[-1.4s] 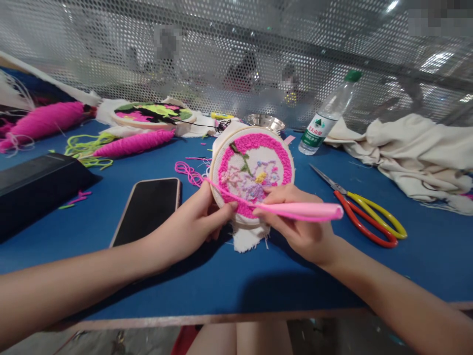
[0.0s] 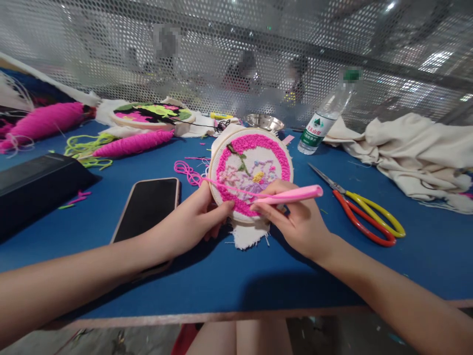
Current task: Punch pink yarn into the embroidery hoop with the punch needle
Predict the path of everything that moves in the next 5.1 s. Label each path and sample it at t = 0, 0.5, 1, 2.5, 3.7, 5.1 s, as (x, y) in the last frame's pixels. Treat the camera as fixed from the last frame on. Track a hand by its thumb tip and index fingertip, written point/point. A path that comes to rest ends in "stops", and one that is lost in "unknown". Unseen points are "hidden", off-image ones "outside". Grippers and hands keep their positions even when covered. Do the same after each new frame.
wooden embroidery hoop with pink floral design: (251, 175) (253, 174) (253, 176) (251, 175) (253, 175) (246, 185)
pink punch needle: (288, 196) (303, 182) (290, 192) (272, 194) (273, 199) (276, 194)
left hand: (236, 203)/(221, 210) (237, 203)/(223, 206) (238, 206)/(224, 209) (237, 202)/(222, 209) (240, 203)/(221, 212) (239, 194)/(236, 189)
right hand: (253, 206)/(258, 210) (267, 191)/(270, 199) (257, 202)/(263, 208) (254, 202)/(260, 209) (255, 202)/(264, 210) (252, 205)/(254, 214)

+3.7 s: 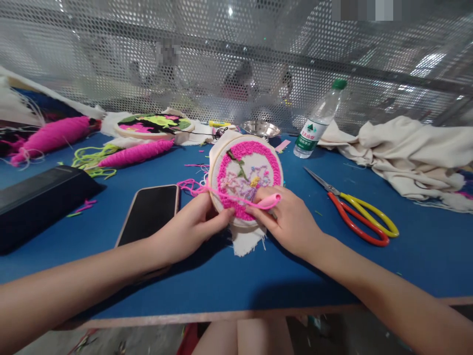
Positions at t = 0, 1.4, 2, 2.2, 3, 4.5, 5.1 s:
wooden embroidery hoop with pink floral design: (247, 180) (241, 190) (246, 185) (246, 184) (243, 182) hidden (246, 181)
pink punch needle: (266, 203) (269, 198) (291, 192) (293, 191) (291, 191) (286, 194) (299, 192)
left hand: (235, 207)/(217, 217) (233, 199)/(232, 194) (234, 211)/(231, 193) unknown
right hand: (249, 207)/(258, 213) (246, 209)/(249, 217) (261, 201)/(260, 209) (263, 200)/(262, 206) (263, 198)/(265, 208) (259, 201)/(262, 213) (266, 201)/(271, 211)

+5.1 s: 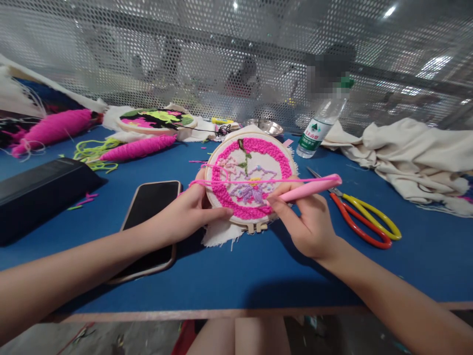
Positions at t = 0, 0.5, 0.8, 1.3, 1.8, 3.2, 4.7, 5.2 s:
wooden embroidery hoop with pink floral design: (249, 178) (248, 179) (247, 179) (245, 179) (245, 179) (247, 179) (247, 193) (245, 191)
pink punch needle: (305, 190) (294, 193) (269, 206) (295, 189) (301, 190) (274, 201) (295, 194) (298, 209)
pink yarn strand: (197, 182) (197, 183) (195, 182) (191, 181) (193, 181) (197, 178) (182, 183) (181, 184)
left hand: (234, 209)/(218, 205) (236, 206)/(226, 197) unknown
right hand: (270, 198)/(274, 209) (266, 202)/(267, 209) (252, 210)/(254, 211) (272, 193)/(270, 203) (276, 193)/(273, 203) (252, 208)/(257, 214) (266, 203)/(270, 217) (264, 215)/(267, 223)

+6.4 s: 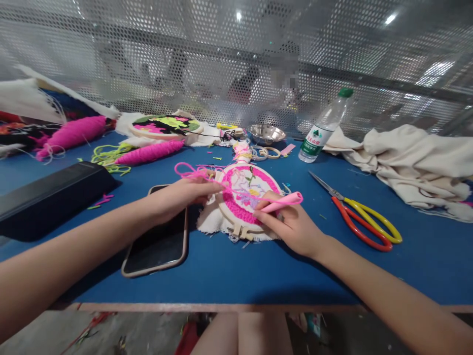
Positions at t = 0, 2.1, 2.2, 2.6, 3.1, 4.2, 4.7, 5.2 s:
pink punch needle: (281, 203) (279, 206) (278, 207) (277, 209) (277, 208) (277, 210) (277, 210) (279, 193)
pink yarn strand: (194, 173) (182, 175) (183, 175) (191, 179) (185, 171) (195, 164) (193, 167) (192, 170)
left hand: (228, 187)/(223, 193) (159, 150)/(161, 136) (158, 155)/(163, 142) (202, 163)/(202, 162) (208, 163)/(206, 157) (201, 130)/(207, 130) unknown
right hand: (256, 212)/(259, 223) (256, 214)/(260, 222) (256, 215)/(261, 223) (255, 216)/(260, 223) (255, 217)/(260, 222) (255, 215)/(259, 223) (255, 216)/(260, 222) (257, 205)/(265, 214)

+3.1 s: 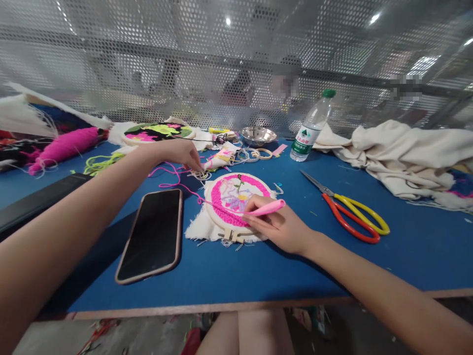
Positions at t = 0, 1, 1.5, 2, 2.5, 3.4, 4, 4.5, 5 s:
wooden embroidery hoop with pink floral design: (239, 202) (239, 202) (239, 202) (239, 202) (241, 200) (241, 189) stops
pink punch needle: (265, 209) (265, 210) (265, 210) (267, 194) (265, 184) (279, 191) (281, 193) (271, 200) (280, 188)
pink yarn strand: (177, 177) (187, 170) (185, 173) stops
left hand: (200, 168)/(198, 163) (191, 137)/(197, 137) unknown
right hand: (243, 218)/(249, 223) (244, 217)/(249, 224) (244, 217)/(249, 223) (247, 207)/(255, 215) (246, 200)/(254, 204) (256, 201)/(252, 209) (257, 204)/(256, 210) (247, 211)/(248, 213) (256, 199)/(256, 203)

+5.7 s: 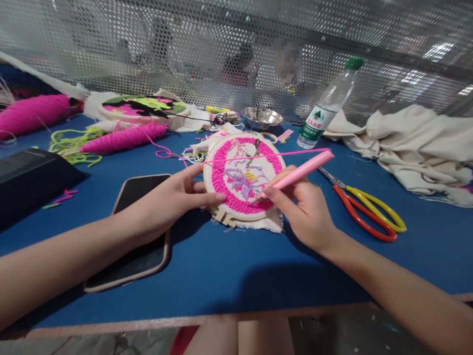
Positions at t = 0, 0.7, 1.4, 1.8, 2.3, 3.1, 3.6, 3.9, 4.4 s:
pink punch needle: (297, 175) (288, 185) (282, 177) (275, 187) (293, 178) (275, 197) (295, 176) (299, 173) (291, 180)
left hand: (231, 197)/(231, 168) (232, 196)/(230, 175) (224, 184)/(227, 172) (236, 204)/(227, 180) (231, 206)/(225, 191) (233, 212)/(229, 194) (230, 204)/(221, 191) (231, 200)/(220, 192) (235, 199)/(230, 182)
right hand: (264, 189)/(264, 194) (255, 200)/(260, 203) (254, 189)/(256, 195) (248, 198)/(247, 197) (264, 189)/(259, 195) (249, 204)/(250, 203) (266, 186)/(264, 191) (269, 185)/(268, 191) (260, 190)/(263, 200)

